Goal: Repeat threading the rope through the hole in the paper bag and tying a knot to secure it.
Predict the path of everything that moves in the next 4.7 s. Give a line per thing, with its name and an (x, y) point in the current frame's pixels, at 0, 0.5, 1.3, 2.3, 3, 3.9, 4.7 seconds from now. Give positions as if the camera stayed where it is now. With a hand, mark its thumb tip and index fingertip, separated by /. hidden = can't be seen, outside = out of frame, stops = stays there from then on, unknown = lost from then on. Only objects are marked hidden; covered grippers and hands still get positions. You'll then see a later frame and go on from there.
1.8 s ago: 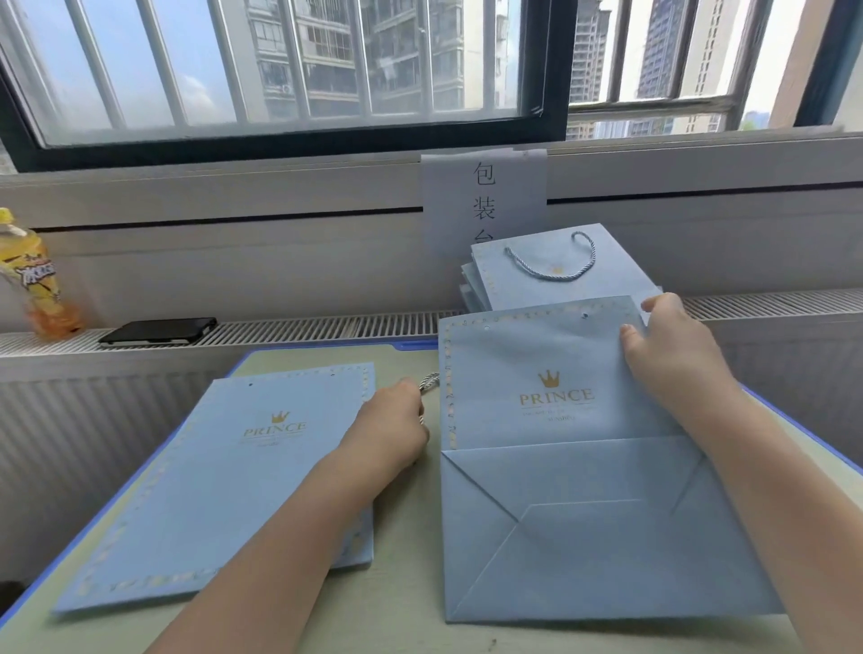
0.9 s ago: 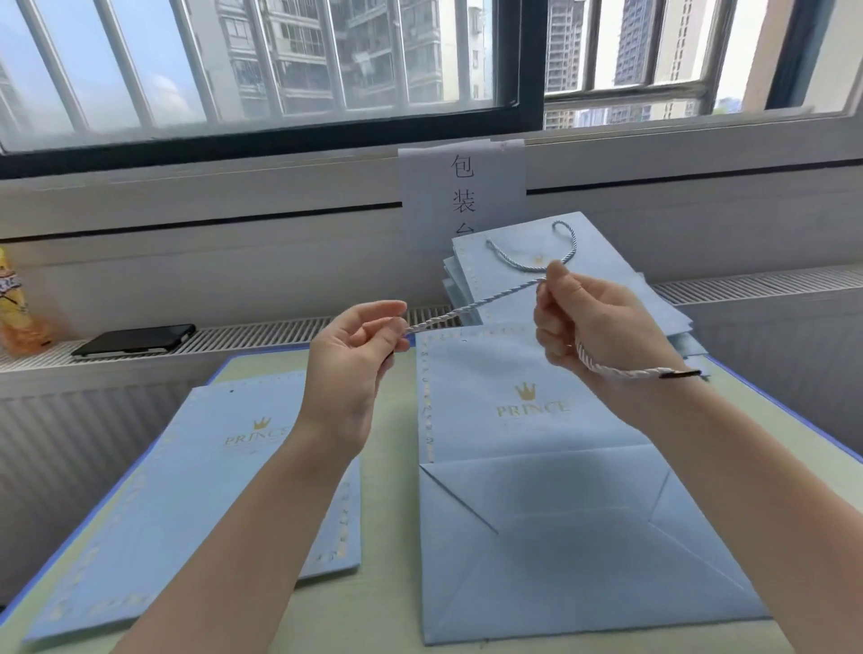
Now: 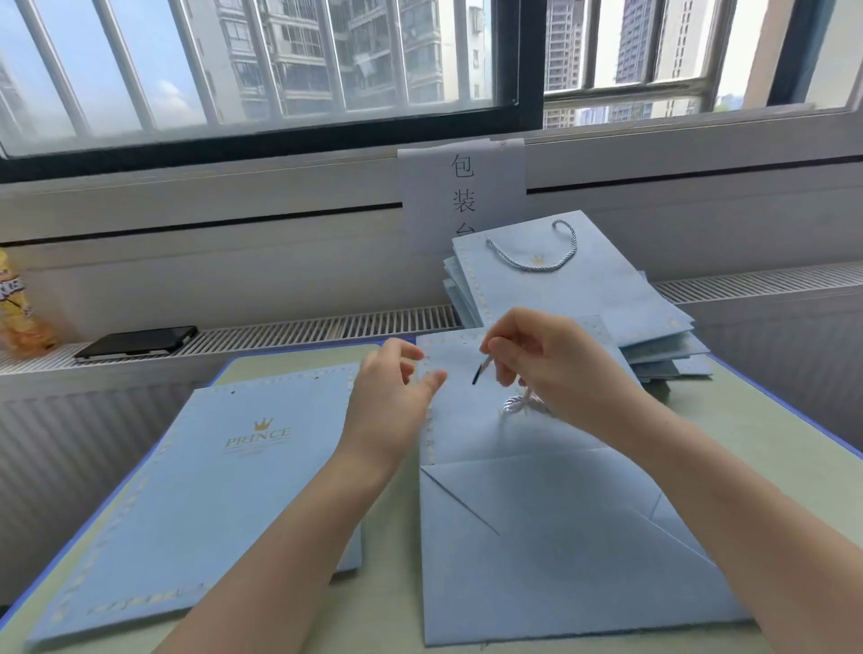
light blue paper gift bag: (560, 465) (555, 488) (554, 516) (536, 516) (546, 519) (544, 521) (558, 540)
twisted silver-blue rope with black tips: (519, 402) (541, 416) (505, 449) (497, 449) (504, 454) (493, 469) (505, 385)
left hand: (444, 366)/(427, 357) (414, 344)/(401, 324) (424, 366)/(422, 359) (423, 333)/(427, 339) (442, 333)/(439, 359) (436, 373)/(447, 363) (446, 380)/(402, 406)
right hand: (489, 344)/(484, 356) (516, 347)/(511, 352) (450, 364)/(441, 369) (453, 358)/(464, 363) (447, 368)/(450, 350) (445, 408)/(470, 390) (524, 373)/(505, 383)

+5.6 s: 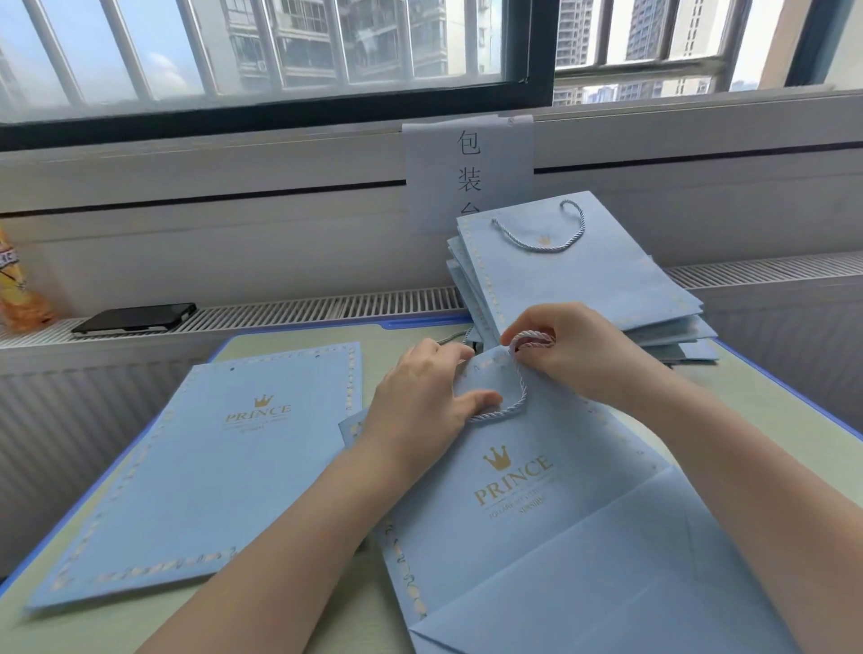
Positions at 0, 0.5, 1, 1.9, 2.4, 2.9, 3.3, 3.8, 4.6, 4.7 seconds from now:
light blue paper gift bag: (566, 526) (558, 535) (555, 538) (555, 539) (550, 542) (547, 539) (544, 539) (534, 503) (533, 294) (533, 282)
twisted silver-blue rope with black tips: (516, 402) (505, 430) (504, 445) (499, 466) (494, 475) (492, 483) (494, 318) (495, 321) (529, 258) (555, 241)
left hand: (501, 387)/(475, 344) (485, 375)/(464, 368) (462, 362)/(466, 373) (438, 388)/(463, 389) (440, 344)/(468, 373) (445, 360)/(465, 363) (457, 387)/(461, 373) (448, 330)/(453, 314) (472, 302)/(444, 276) (544, 387)/(501, 306)
right hand: (520, 343)/(498, 342) (497, 351)/(489, 346) (477, 370)/(496, 376) (461, 373)/(466, 355) (454, 372)/(466, 364) (454, 361)/(454, 362) (516, 291)/(509, 288) (530, 265)/(519, 268) (626, 224)/(622, 216) (648, 224)/(648, 216)

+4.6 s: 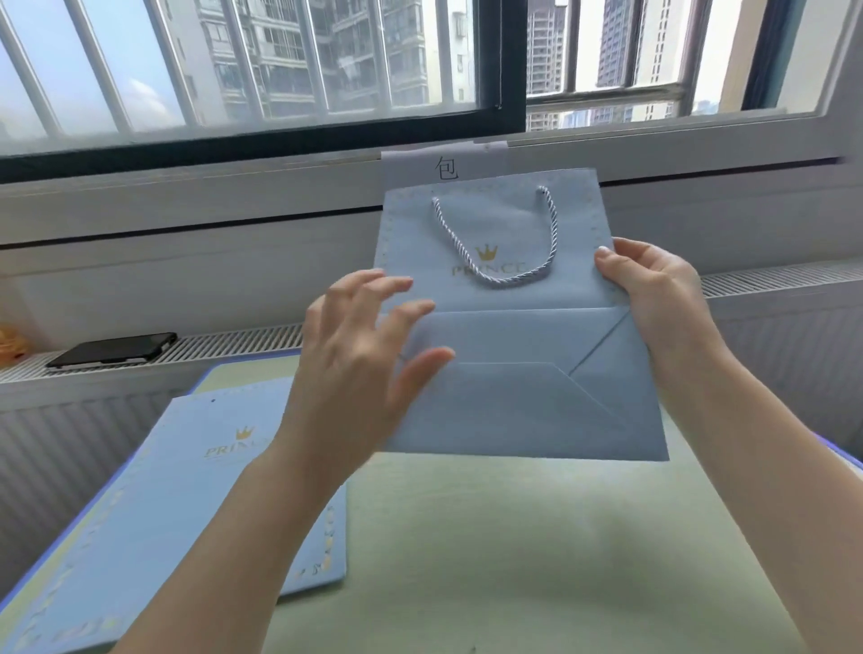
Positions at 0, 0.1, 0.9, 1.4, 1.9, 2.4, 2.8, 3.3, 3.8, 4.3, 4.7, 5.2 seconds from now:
light blue paper gift bag: (510, 317) (510, 304) (360, 212) (435, 268) (549, 238) (545, 284) (527, 292) stops
light blue paper gift bag: (196, 506) (196, 506) (196, 506) (196, 506) (196, 506) (196, 506) (196, 506) (196, 506) (196, 506) (164, 527) (216, 528) (283, 506)
twisted silver-blue rope with black tips: (504, 282) (529, 265) hidden hidden hidden hidden hidden hidden hidden hidden hidden hidden
twisted silver-blue rope with black tips: hidden hidden hidden (441, 377) (441, 377) (441, 377) (443, 389) (444, 398) (458, 416) (381, 479) (423, 493) (432, 483)
left hand: (447, 331)/(421, 303) (521, 412)/(478, 331) (372, 286)/(379, 261) (366, 319)/(377, 314) (444, 397)/(431, 356) (443, 412)/(438, 406) (432, 414)/(430, 415) (432, 345)/(448, 348) (350, 420)/(315, 410) (339, 425)/(359, 421) (421, 407)/(414, 395) (285, 417)/(259, 404)
right hand: (594, 249)/(591, 241) (616, 247)/(616, 239) (442, 345)/(414, 334) (497, 288)/(434, 297) (554, 287)/(546, 298) (570, 314)/(551, 322) (452, 401)/(439, 398) (438, 394)/(434, 398) (469, 416)/(442, 409) (445, 423)/(434, 431) (461, 436)/(424, 470) (463, 431)/(425, 438)

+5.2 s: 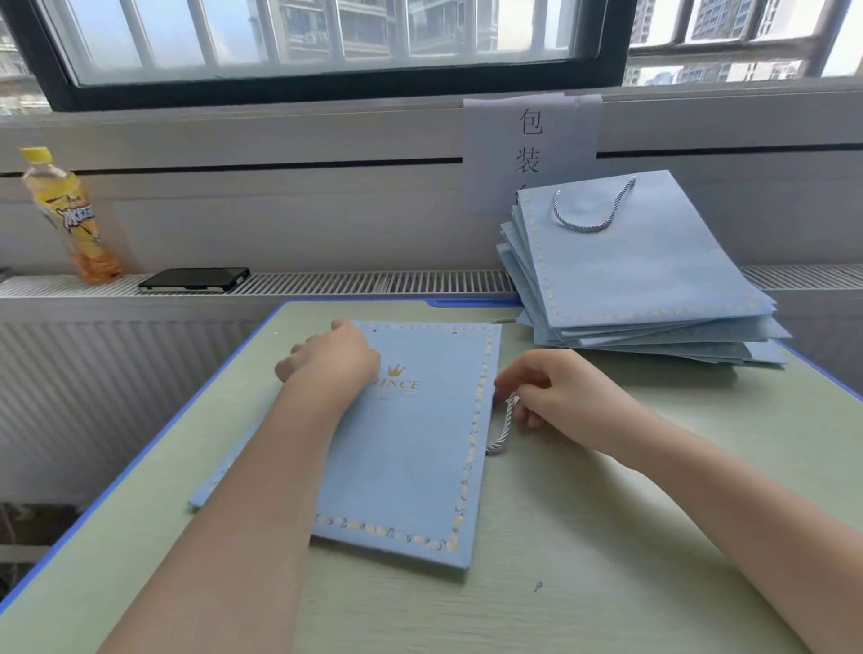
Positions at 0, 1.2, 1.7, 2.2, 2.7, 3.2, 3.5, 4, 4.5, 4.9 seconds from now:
light blue paper gift bag: (367, 429) (599, 446) (635, 472) (670, 493) (679, 487) (672, 488) (674, 485) (674, 481) (671, 484) (678, 484)
twisted silver-blue rope with black tips: (504, 432) (672, 278) (644, 236) (656, 222) (721, 358) (722, 369) (711, 369) (580, 296) (565, 305) (726, 374)
left hand: (356, 355)/(331, 341) (440, 280)/(445, 257) (463, 324)/(472, 315) (499, 329)/(514, 316) (504, 307)/(537, 289) (505, 321)/(533, 300) (510, 320)/(540, 305) (509, 313)/(538, 299) stops
right hand: (532, 389)/(493, 390) (686, 249)/(674, 225) (641, 245)/(625, 212) (665, 219)/(641, 208) (561, 306)/(556, 304) (557, 332)/(556, 331) (537, 333)/(537, 338) (571, 287)/(545, 288) (552, 310)/(550, 298) (546, 316)/(539, 319)

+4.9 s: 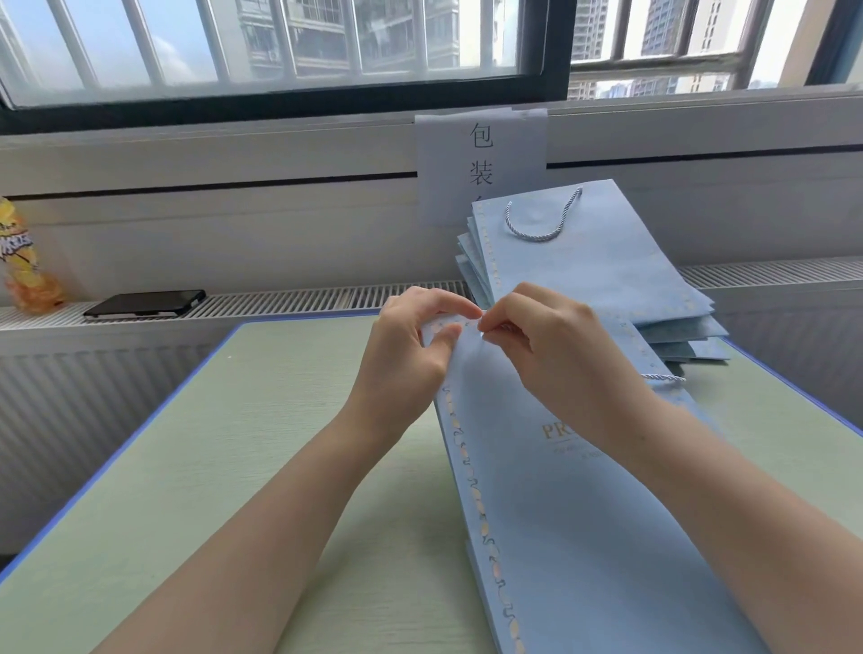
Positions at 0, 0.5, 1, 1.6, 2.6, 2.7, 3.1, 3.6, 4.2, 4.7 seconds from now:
light blue paper gift bag: (600, 494) (598, 494) (597, 494) (591, 504) (591, 501) (591, 501) (589, 504) (588, 499) (577, 514) (569, 501)
twisted silver-blue rope with black tips: (654, 378) (487, 331) (508, 326) (479, 346) (481, 341) (486, 340) (480, 346) (473, 354) (460, 416) (489, 355)
left hand: (454, 327)/(485, 313) (458, 324)/(485, 308) (459, 310)/(486, 300) (443, 301)/(435, 351) (456, 299)/(467, 349) (459, 300)/(470, 353) (459, 298)/(466, 346) (446, 298)/(433, 344) (446, 344)/(394, 381) (465, 359)/(462, 350)
right hand: (492, 327)/(486, 331) (483, 327)/(474, 330) (483, 328)/(485, 289) (471, 343)/(478, 340) (472, 339)/(467, 315) (470, 338)/(472, 317) (465, 341)/(472, 323) (478, 366)/(486, 358) (477, 428)/(480, 429) (505, 327)/(493, 334)

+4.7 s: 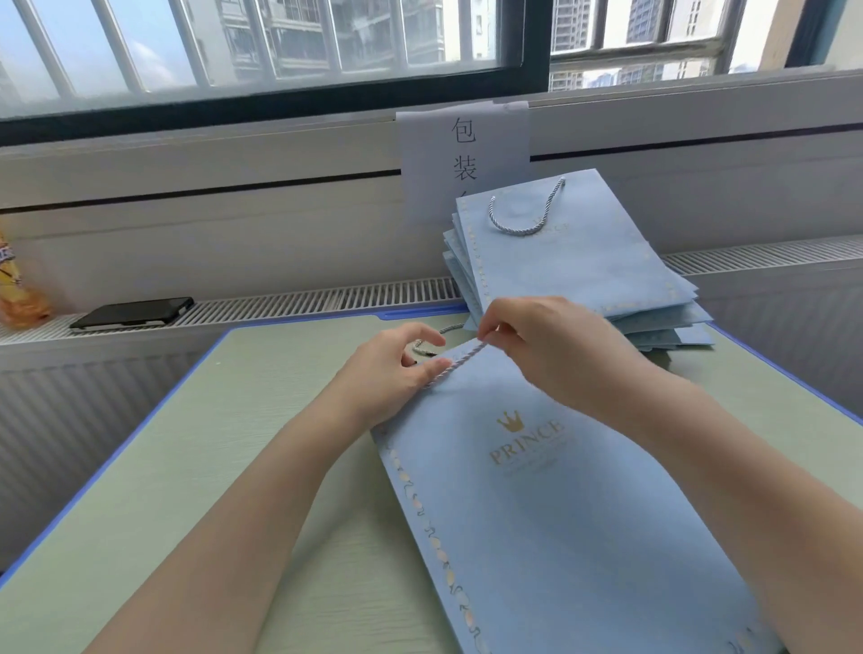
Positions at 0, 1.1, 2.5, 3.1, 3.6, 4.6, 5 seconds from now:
light blue paper gift bag: (560, 492) (557, 492) (543, 501) (547, 509) (546, 508) (539, 519) (537, 520)
twisted silver-blue rope with black tips: (475, 351) (526, 324) (526, 389) (527, 398) (523, 418) (500, 439) (500, 437)
left hand: (451, 355)/(449, 346) (453, 337)/(439, 334) (454, 348)/(442, 352) (474, 360)/(443, 351) (478, 343)/(449, 340) (443, 323)/(463, 353) (444, 334)/(457, 363)
right hand: (490, 321)/(478, 329) (556, 236)/(543, 289) (514, 321)/(498, 322) (501, 317)/(487, 316) (484, 338)/(477, 335) (458, 348)/(468, 313) (463, 334)/(457, 321)

